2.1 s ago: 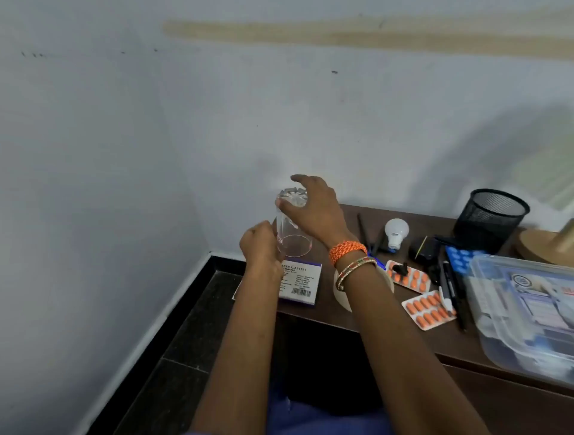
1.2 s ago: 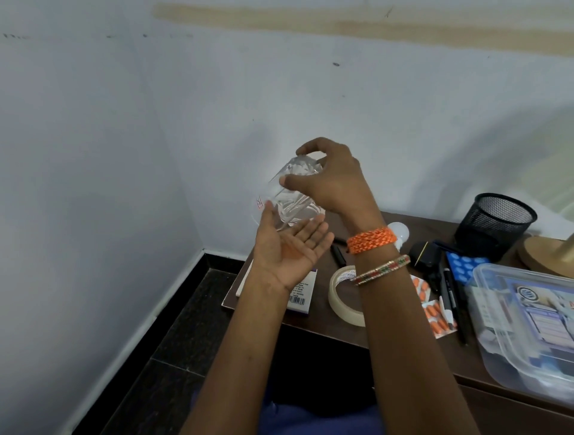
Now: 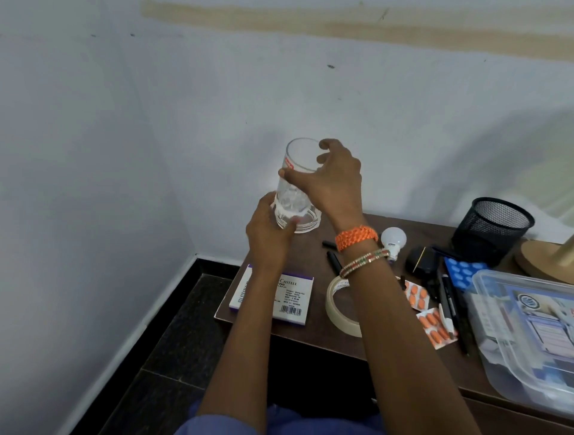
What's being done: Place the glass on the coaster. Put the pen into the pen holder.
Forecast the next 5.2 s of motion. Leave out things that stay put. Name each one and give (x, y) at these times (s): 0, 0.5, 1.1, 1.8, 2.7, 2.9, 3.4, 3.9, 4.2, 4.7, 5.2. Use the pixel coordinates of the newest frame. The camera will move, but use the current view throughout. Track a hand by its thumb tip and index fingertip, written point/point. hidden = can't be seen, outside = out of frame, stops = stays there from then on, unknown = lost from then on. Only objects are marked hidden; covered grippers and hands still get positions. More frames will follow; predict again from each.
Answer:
clear drinking glass: (298, 179) (296, 186) (297, 194) (292, 188) (299, 191) stops
black mesh pen holder: (491, 231) (491, 231) (491, 231) (491, 231) (491, 231) (490, 223) (480, 224) (438, 170) (384, 160) (350, 183) (355, 208)
left hand: (300, 214)/(278, 192) (282, 224)/(278, 216) (277, 226)/(277, 214) (278, 228)/(278, 213) (381, 219)/(373, 198) (413, 225)/(398, 197) (415, 224)/(398, 196) (347, 217)/(351, 189) (320, 218)/(325, 199) (306, 213)/(305, 188) (306, 215)/(312, 192)
right hand: (282, 166)/(321, 139) (279, 175)/(307, 156) (281, 184)/(309, 167) (281, 188)/(312, 163) (430, 199)/(465, 179) (473, 220)/(499, 218) (482, 224)/(498, 223) (441, 188)/(445, 188) (387, 178)/(389, 177) (348, 197)/(353, 199) (357, 207)/(365, 202)

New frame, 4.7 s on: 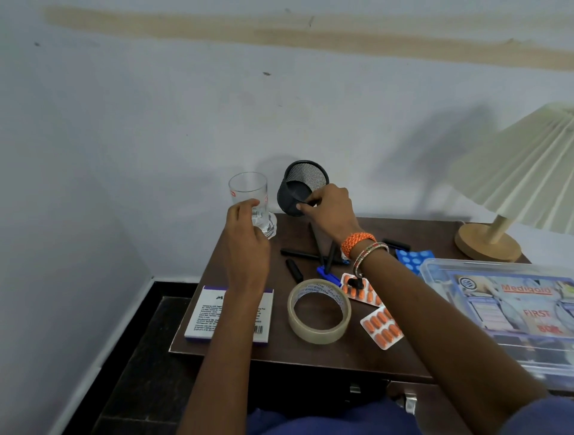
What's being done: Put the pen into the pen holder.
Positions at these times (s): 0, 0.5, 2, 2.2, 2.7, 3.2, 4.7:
black mesh pen holder: (301, 187) (309, 212) (323, 240) stops
dark pen with blue tip: (330, 257) (330, 257) (330, 257) (330, 257) (327, 263) (335, 200) (259, 246)
left hand: (257, 225)/(254, 200) (258, 227)/(262, 203) (282, 231)/(287, 232) (294, 234)/(300, 230) (281, 247)/(291, 244) (307, 230)/(310, 227) (260, 253)/(261, 241)
right hand: (300, 202)/(305, 204) (310, 211)/(318, 205) (334, 252)/(316, 241) (332, 259)/(321, 245) (332, 265)/(319, 262) (341, 202)/(344, 196) (297, 260)/(305, 245)

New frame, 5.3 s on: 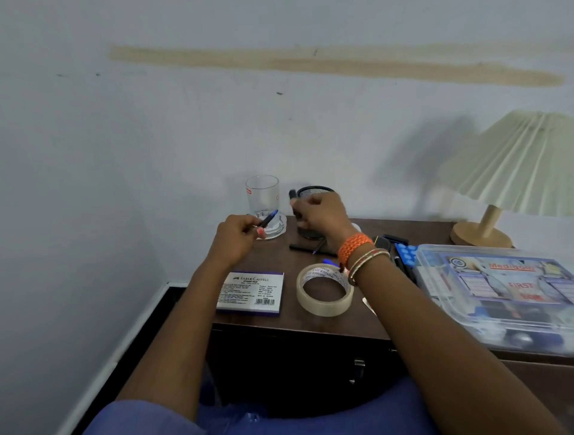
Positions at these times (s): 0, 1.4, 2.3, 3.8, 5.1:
dark pen with blue tip: (262, 223) (340, 195) (338, 192) (341, 163) (324, 197)
dark blue pen cap: (293, 198) (357, 175) (352, 182) (366, 144) (328, 184)
left hand: (259, 229)/(266, 225) (337, 200)/(338, 190) (336, 196)/(334, 183) (282, 219)/(290, 224) (289, 219)/(289, 221)
right hand: (291, 202)/(294, 210) (371, 167)/(375, 170) (365, 173)/(362, 170) (361, 142)/(375, 137) (336, 182)/(333, 166)

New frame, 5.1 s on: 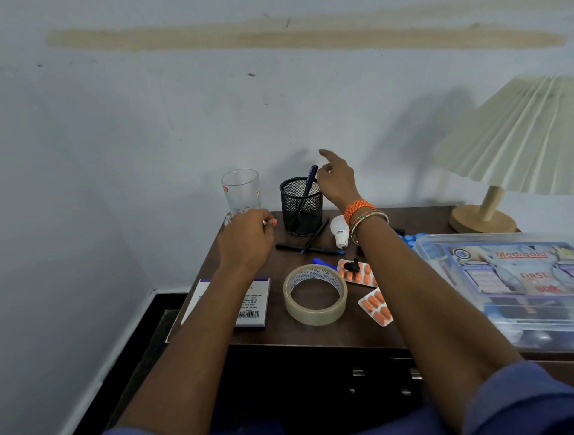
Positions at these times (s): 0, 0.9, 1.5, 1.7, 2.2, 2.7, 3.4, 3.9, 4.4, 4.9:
slim black pen: (315, 236) (305, 239) (298, 242) (295, 222) (321, 189) (328, 211) (341, 216) (340, 218) (338, 208) (340, 202)
left hand: (271, 217)/(271, 218) (286, 238)/(291, 230) (281, 236)/(287, 230) (284, 231)/(289, 218) (304, 205)/(311, 208) (310, 223)/(313, 226) (324, 225)/(324, 226) (323, 227)/(324, 227) (317, 219)/(322, 218) (317, 213)/(324, 211)
right hand: (322, 170)/(318, 153) (308, 239)/(300, 235) (302, 234)/(295, 230) (300, 212)/(301, 209) (339, 165)/(336, 173) (389, 212)/(379, 214) (413, 264)/(404, 249) (406, 255)/(399, 249) (394, 190)/(378, 184) (385, 185)/(388, 172)

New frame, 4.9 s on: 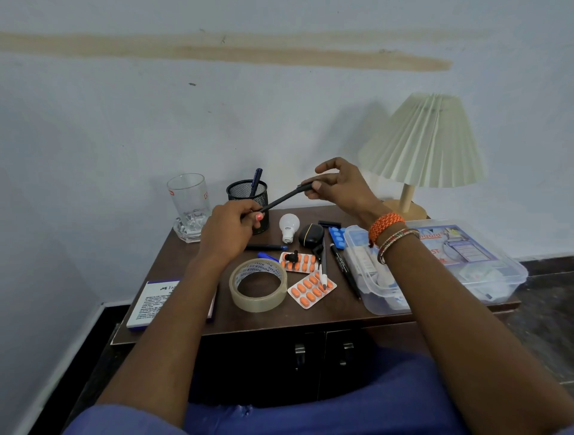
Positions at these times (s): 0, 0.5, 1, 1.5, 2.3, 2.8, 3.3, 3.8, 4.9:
slim black pen: (278, 201) (291, 181) (282, 192) (262, 168) (256, 195) (254, 191) stops
black pen cap: (306, 187) (307, 166) (301, 179) (280, 144) (266, 174) (260, 173) (260, 173) (266, 169) (259, 174)
left hand: (258, 211)/(265, 209) (277, 195)/(279, 192) (262, 204)/(265, 190) (218, 210)/(219, 186) (214, 221)/(219, 195) (215, 222)/(219, 199) (216, 224)/(220, 202) (213, 221)/(219, 206) (227, 241)/(238, 237)
right hand: (315, 184)/(317, 173) (315, 154)/(317, 159) (292, 179)/(304, 174) (280, 150)/(278, 135) (270, 176)/(268, 168) (272, 193)/(266, 165) (262, 179)/(260, 163) (271, 161)/(267, 157) (277, 211)/(270, 210)

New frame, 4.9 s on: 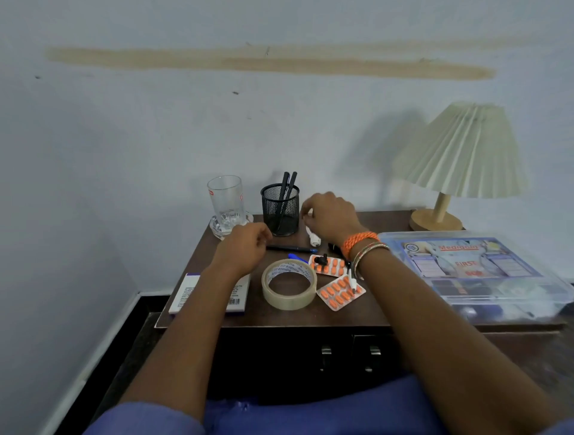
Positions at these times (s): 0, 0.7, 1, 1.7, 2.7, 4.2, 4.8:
dark pen with blue tip: (292, 248) (287, 224) (296, 209) (293, 217) (302, 202) (296, 202) (295, 178)
dark blue pen cap: hidden hidden hidden hidden (324, 180) (311, 187) (301, 151)
left hand: (260, 239)/(271, 237) (276, 233)/(279, 211) (284, 216)/(286, 216) (281, 222)/(282, 223) (287, 212)/(290, 212) (277, 220)/(278, 215) (257, 222)/(259, 223)
right hand: (308, 214)/(302, 213) (307, 220)/(301, 218) (317, 201)/(310, 197) (356, 227)/(356, 223) (326, 176)/(333, 173) (308, 184)/(320, 182) (299, 155)/(305, 146)

